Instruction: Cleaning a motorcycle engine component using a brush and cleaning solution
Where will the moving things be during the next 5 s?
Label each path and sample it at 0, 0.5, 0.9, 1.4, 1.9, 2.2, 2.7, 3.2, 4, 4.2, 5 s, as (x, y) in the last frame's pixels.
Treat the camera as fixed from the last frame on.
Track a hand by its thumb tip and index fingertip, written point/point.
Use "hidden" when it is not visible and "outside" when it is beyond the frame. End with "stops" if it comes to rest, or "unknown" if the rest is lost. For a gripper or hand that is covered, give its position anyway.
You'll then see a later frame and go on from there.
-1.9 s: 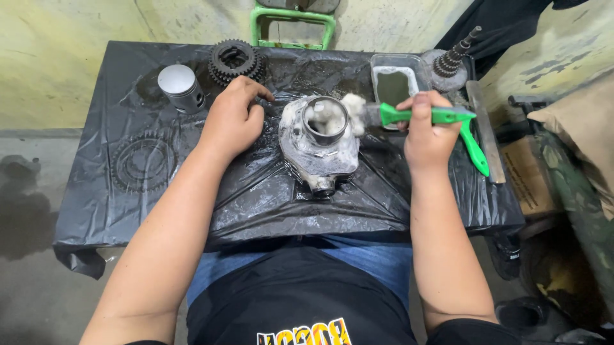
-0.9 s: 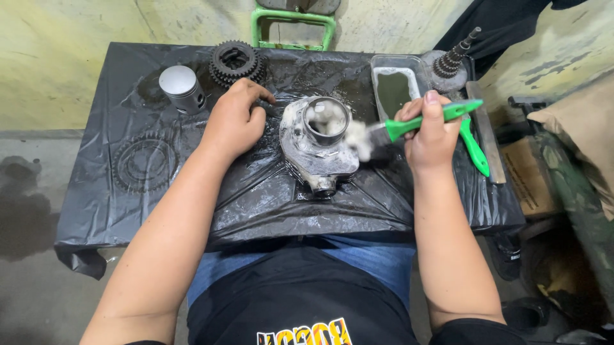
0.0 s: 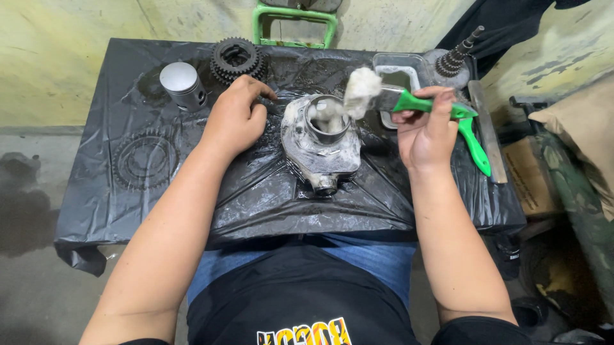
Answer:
green-handled paintbrush: (411, 103) (411, 115) (419, 106) (412, 104) (389, 94) (376, 75) (370, 71) (372, 52) (353, 61) (350, 74) (371, 57)
right hand: (451, 91)/(419, 98) (439, 88)/(413, 108) (465, 91)/(430, 102) (449, 87)/(421, 100) (410, 82)/(393, 85) (384, 59)/(374, 67) (378, 44)/(364, 64) (381, 27)/(368, 42) (360, 29)/(347, 49) (358, 35)/(346, 69) (393, 14)/(379, 44)

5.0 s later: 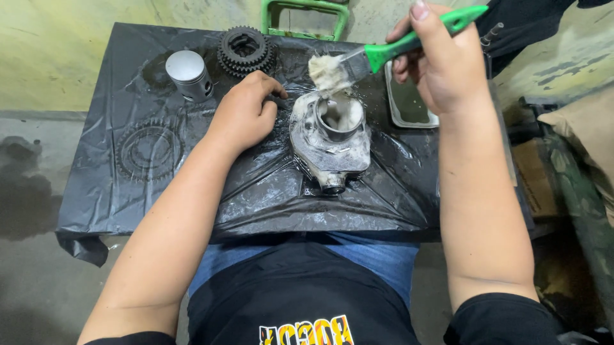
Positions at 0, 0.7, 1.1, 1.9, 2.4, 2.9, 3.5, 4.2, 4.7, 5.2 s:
green-handled paintbrush: (390, 51) (357, 83) (359, 87) (363, 77) (357, 89) (349, 99) (347, 99) (362, 82) (392, 63) (419, 45)
right hand: (416, 6)/(397, 38) (346, 74)/(358, 83) (354, 84)/(361, 92) (355, 64)/(377, 78) (342, 71)/(367, 90) (332, 86)/(361, 99) (335, 82)/(357, 99) (352, 54)/(375, 82) (396, 12)/(399, 47) outside/(433, 32)

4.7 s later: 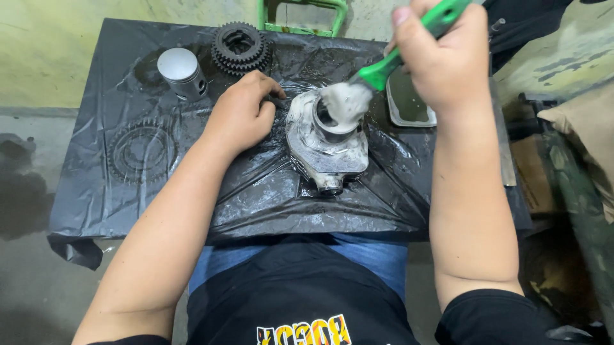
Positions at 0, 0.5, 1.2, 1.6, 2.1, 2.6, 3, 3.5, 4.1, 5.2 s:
green-handled paintbrush: (391, 62) (420, 44) (407, 52) (366, 85) (351, 85) (339, 108) (354, 84) (343, 100) (333, 106) (341, 106)
right hand: (396, 9)/(399, 46) outside/(435, 30) (438, 31)/(419, 36) (361, 75)/(360, 77) (344, 67)/(339, 80) (327, 96)/(345, 108) (351, 64)/(347, 75) (339, 73)/(341, 74) (314, 81)/(326, 88) (335, 70)/(340, 86)

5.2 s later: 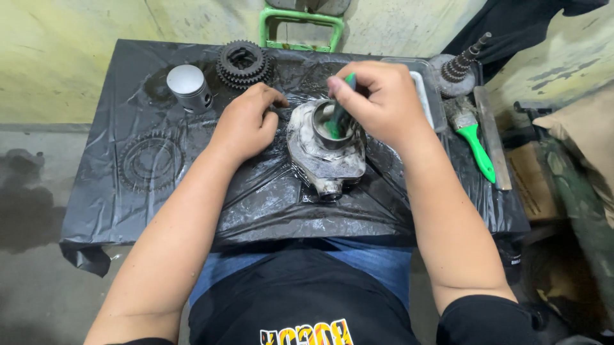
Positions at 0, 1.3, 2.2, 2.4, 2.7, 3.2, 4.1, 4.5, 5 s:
green-handled paintbrush: (339, 115) (333, 118) (335, 116) (334, 116) (336, 117) (343, 112) (383, 84) (375, 105) (386, 98)
right hand: (332, 82)/(338, 97) (321, 85)/(330, 101) (315, 82)/(331, 95) (312, 88)/(324, 100) (314, 87)/(325, 98) (334, 65)/(347, 91) (439, 20)/(412, 44) (425, 82)/(395, 84) (396, 86)/(391, 83)

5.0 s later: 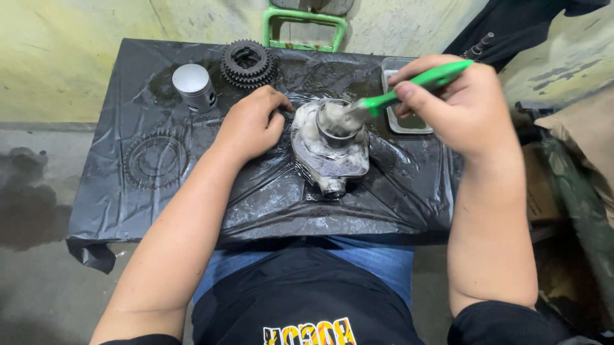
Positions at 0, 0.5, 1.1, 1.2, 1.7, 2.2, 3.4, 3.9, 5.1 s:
green-handled paintbrush: (390, 98) (392, 126) (424, 142) (441, 139) (406, 114) (420, 139) (405, 128) (428, 118) (418, 146)
right hand: (399, 86)/(395, 83) (407, 134)/(400, 120) (448, 151)/(438, 143) (467, 146)/(455, 136) (445, 105)/(415, 106) (456, 134)/(435, 138) (443, 124)/(418, 132) (491, 87)/(434, 103) (425, 134)/(419, 139)

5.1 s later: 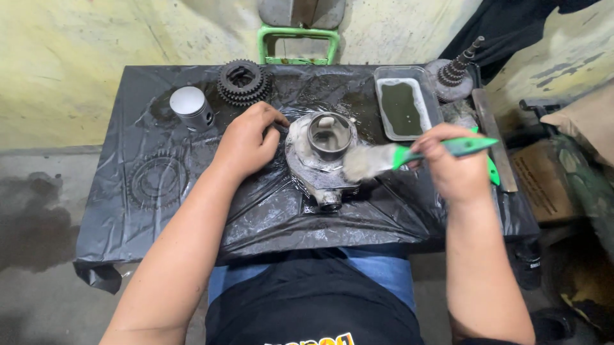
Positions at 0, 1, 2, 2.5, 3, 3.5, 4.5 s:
green-handled paintbrush: (413, 154) (407, 131) (286, 108) (279, 114) (284, 97) (271, 89) (389, 150)
left hand: (273, 128)/(285, 125) (270, 123)/(283, 120) (256, 116)/(268, 105) (240, 109)/(257, 90) (250, 121)/(272, 105) (250, 118)/(263, 106) (262, 113)/(276, 108)
right hand: (418, 142)/(414, 147) (419, 102)/(410, 119) (266, 102)/(293, 114) (260, 103)/(294, 108) (264, 70)/(295, 83) (256, 83)/(280, 90) (392, 120)/(395, 146)

